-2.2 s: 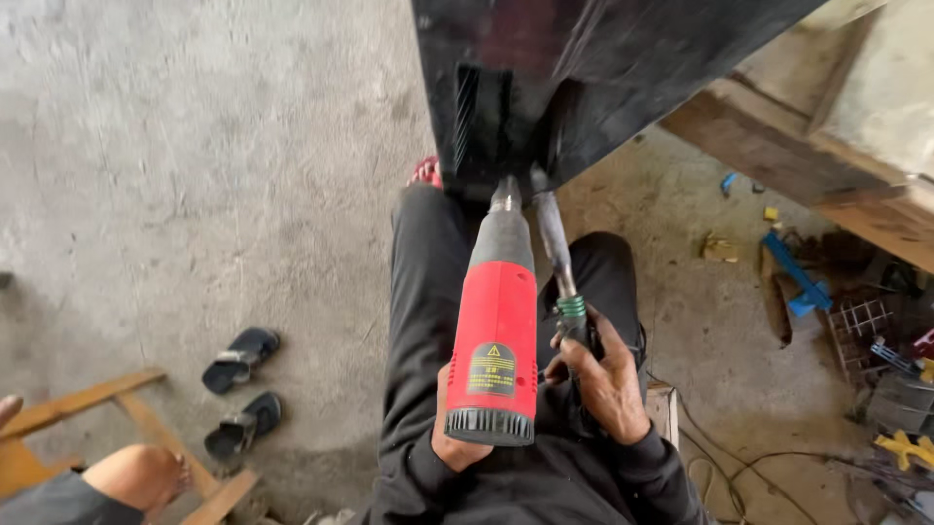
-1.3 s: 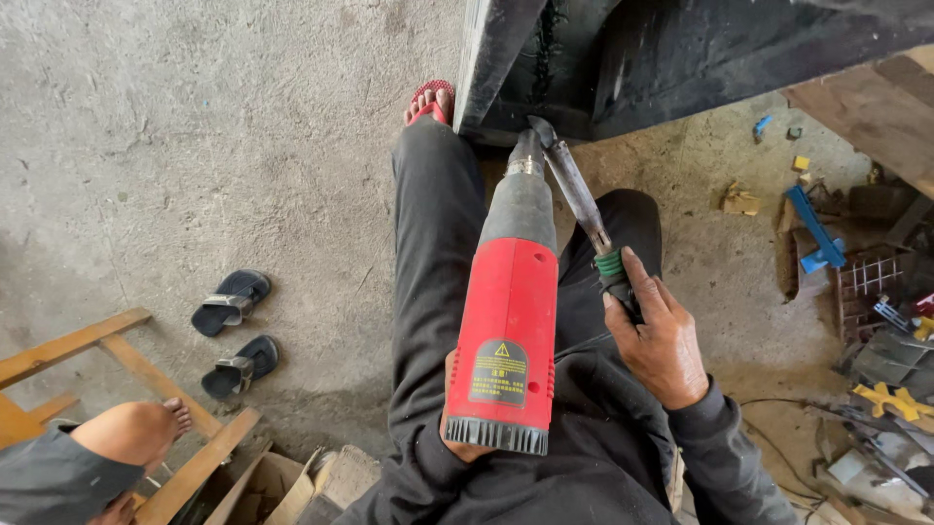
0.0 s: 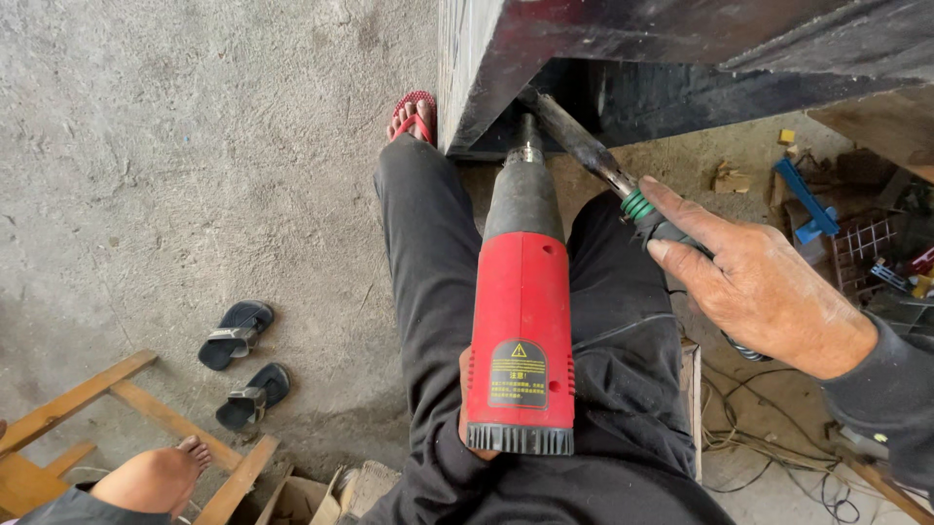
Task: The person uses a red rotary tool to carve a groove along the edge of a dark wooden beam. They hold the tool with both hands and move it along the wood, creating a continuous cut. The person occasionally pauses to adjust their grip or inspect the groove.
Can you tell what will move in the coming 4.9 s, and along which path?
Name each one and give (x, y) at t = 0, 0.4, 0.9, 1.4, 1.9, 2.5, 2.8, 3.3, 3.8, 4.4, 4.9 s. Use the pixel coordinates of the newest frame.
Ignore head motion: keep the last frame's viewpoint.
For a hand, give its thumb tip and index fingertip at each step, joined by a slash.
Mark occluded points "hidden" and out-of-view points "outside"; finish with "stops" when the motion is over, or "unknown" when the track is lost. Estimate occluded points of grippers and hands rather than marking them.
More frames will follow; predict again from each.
red heat gun: (522, 290) (519, 253) (558, 188) (582, 131) (630, 39) outside outside outside outside outside outside
green-handled soldering iron wrapped in cord: (635, 204) (633, 141) (655, 60) (702, 4) outside outside outside outside outside outside outside
left hand: (497, 336)/(534, 333) (498, 302)/(529, 297) (558, 253)/(568, 237) (563, 182)/(597, 176) (649, 109)/(648, 92) (633, 54)/(629, 35) (614, 37)/(608, 19) (645, 1)/outside outside outside outside
right hand: (652, 252)/(652, 188) (644, 185)/(646, 119) (665, 96)/(650, 47) (732, 43)/(688, 44) outside outside outside outside outside outside outside

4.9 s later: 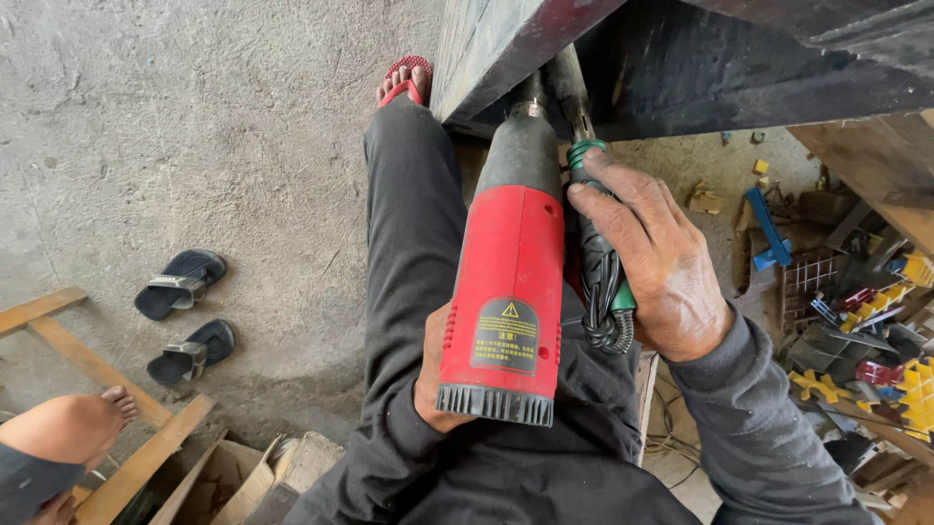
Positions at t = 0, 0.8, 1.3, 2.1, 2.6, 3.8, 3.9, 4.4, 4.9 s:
red heat gun: (512, 249) (502, 200) (510, 210) (504, 180) (503, 172) (502, 183) (504, 181) (487, 171) (485, 157)
green-handled soldering iron wrapped in cord: (587, 157) (583, 76) (614, 93) (622, 48) (629, 28) (614, 90) (615, 100) (580, 44) outside
left hand: (529, 352)/(519, 301) (507, 291)/(511, 258) (527, 314)/(522, 268) (492, 252)/(510, 233) (508, 260)/(516, 229) (472, 237)/(506, 233) (472, 234)/(506, 230) (473, 235)/(494, 220) (466, 230)/(485, 217)
right hand: (595, 247)/(579, 187) (568, 171)/(578, 97) (599, 180)/(633, 124) (614, 148)/(643, 76) (623, 132)/(655, 57) (621, 195)/(625, 123) (616, 203)/(613, 132) (583, 150)/(583, 77) (560, 107)/(566, 23)

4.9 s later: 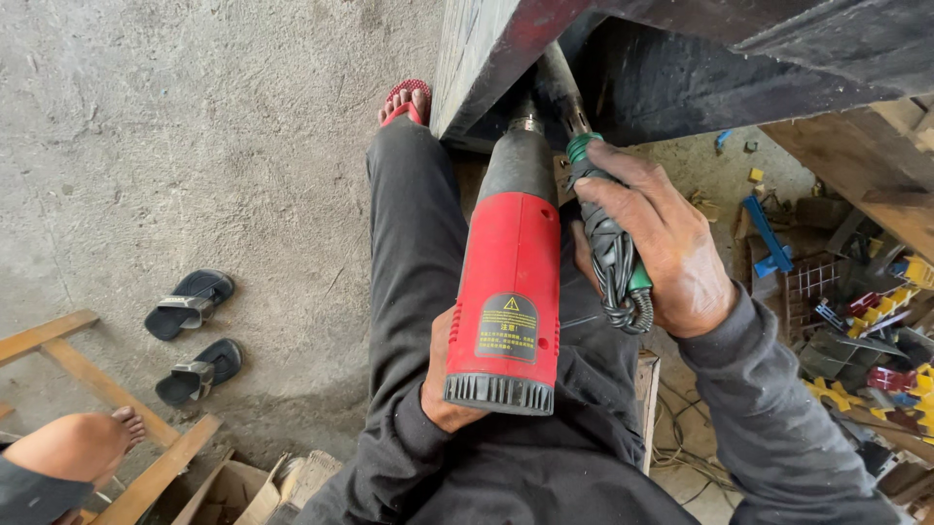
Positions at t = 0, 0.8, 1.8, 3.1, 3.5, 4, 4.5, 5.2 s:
red heat gun: (512, 251) (526, 233) (527, 217) (514, 240) (517, 233) (520, 235) (515, 232) (503, 231)
green-handled soldering iron wrapped in cord: (585, 152) (634, 125) (638, 101) (606, 167) (618, 174) (617, 182) (614, 177) (591, 180)
left hand: (498, 314)/(514, 303) (506, 289)/(529, 281) (535, 295)/(543, 269) (490, 288)/(522, 280) (503, 286)/(523, 271) (530, 303)/(533, 281) (512, 293)/(525, 274) (497, 296)/(518, 280)
right hand: (581, 233)/(587, 182) (627, 203)/(655, 152) (632, 190)/(649, 133) (607, 251)/(613, 196) (619, 242)/(629, 200) (615, 247)/(628, 208) (613, 249)/(625, 205) (617, 261)/(594, 210)

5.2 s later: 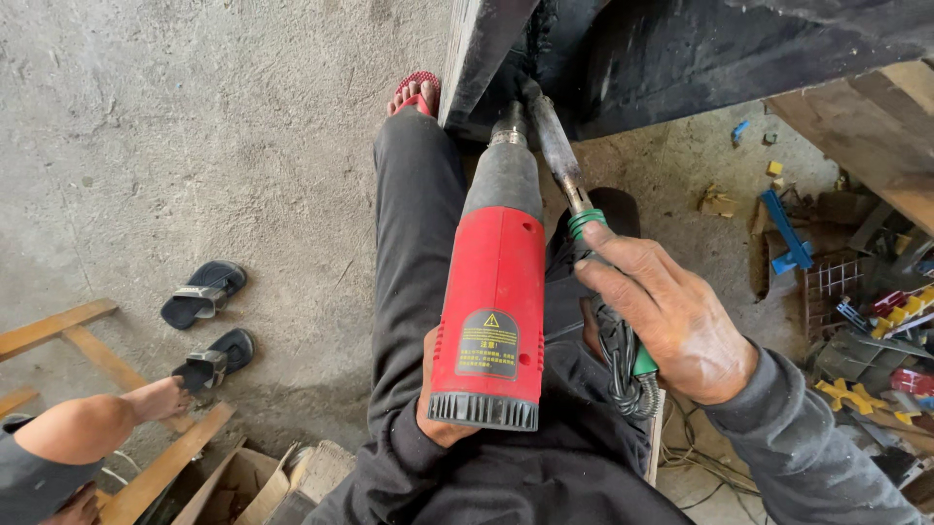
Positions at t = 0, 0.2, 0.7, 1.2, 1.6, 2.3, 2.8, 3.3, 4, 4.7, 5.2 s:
red heat gun: (495, 265) (494, 269) (499, 265) (496, 267) (489, 269) (514, 269) (525, 270) (534, 259) (534, 251) (536, 263) (542, 247)
green-handled soldering iron wrapped in cord: (587, 225) (584, 215) (623, 213) (597, 238) (582, 237) (607, 167) (627, 143) (646, 95) (663, 23) (669, 126) (650, 97)
left hand: (485, 336)/(509, 317) (471, 323)/(502, 313) (508, 346)/(512, 314) (509, 367)/(512, 322) (503, 364)/(501, 325) (507, 344)/(521, 320) (485, 322)/(531, 320) (492, 304)/(540, 304) (498, 303)/(549, 304) (514, 320)/(544, 313) (527, 307)/(559, 299)
right hand: (612, 313)/(587, 260) (589, 304)/(586, 251) (617, 282)/(642, 244) (592, 307)/(608, 271) (593, 325)/(584, 275) (604, 254)/(607, 208) (614, 233)/(622, 183) (623, 183)/(642, 130) (633, 119)/(660, 54) (648, 202)/(678, 158) (639, 185)/(662, 133)

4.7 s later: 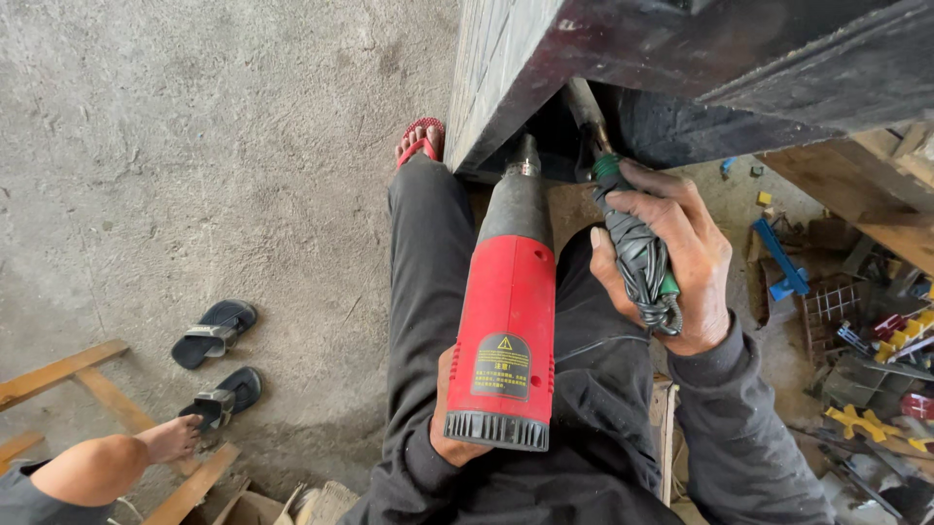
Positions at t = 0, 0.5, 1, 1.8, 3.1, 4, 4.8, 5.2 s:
red heat gun: (509, 292) (511, 277) (509, 278) (501, 289) (500, 280) (504, 281) (498, 277) (497, 274)
green-handled soldering iron wrapped in cord: (609, 171) (589, 147) (589, 155) (567, 203) (562, 164) (570, 175) (561, 169) (553, 169)
left hand: (489, 345)/(518, 339) (498, 332)/(529, 324) (495, 336)/(520, 328) (513, 373)/(512, 351) (468, 323)/(514, 321) (480, 324)/(519, 323) (474, 322)/(512, 319) (474, 318)/(508, 316)
right hand: (596, 235)/(617, 197) (585, 221)/(599, 177) (578, 221)/(598, 182) (556, 270)/(571, 231) (557, 237)/(571, 187) (563, 246)/(577, 204) (556, 251)/(565, 202) (552, 252)/(554, 204)

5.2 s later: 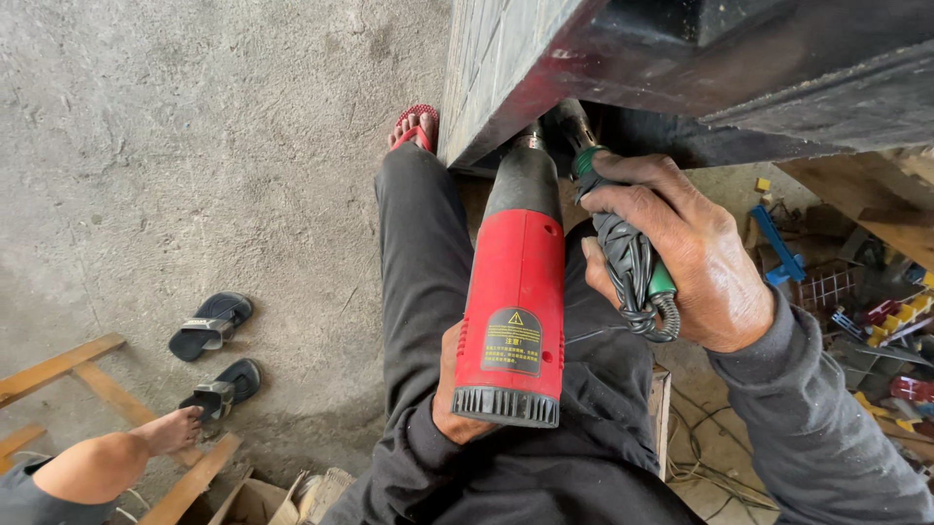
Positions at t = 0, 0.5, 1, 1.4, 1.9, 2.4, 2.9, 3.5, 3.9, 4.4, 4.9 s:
red heat gun: (518, 267) (512, 268) (513, 270) (513, 264) (514, 252) (513, 261) (497, 250) (447, 204) (426, 181) (450, 189) (479, 218)
green-handled soldering iron wrapped in cord: (591, 163) (591, 165) (599, 166) (603, 155) (608, 171) (623, 220) (580, 213) (518, 149) (487, 108) (507, 88) (534, 113)
left hand: (495, 312)/(530, 310) (515, 339)/(522, 312) (522, 351)/(525, 320) (498, 317)/(519, 308) (505, 315)/(523, 298) (517, 330)/(525, 314) (509, 326)/(515, 300) (438, 267)/(462, 249) (428, 253)/(442, 226) (440, 252)/(458, 234) (487, 294)/(490, 264)
right hand: (587, 249)/(592, 201) (589, 251)/(593, 200) (601, 252)/(606, 200) (608, 240)/(610, 191) (611, 263)/(610, 211) (615, 289)/(636, 256) (575, 291)/(583, 253) (531, 253)/(514, 191) (509, 209)/(482, 147) (529, 195)/(505, 131) (539, 207)/(529, 153)

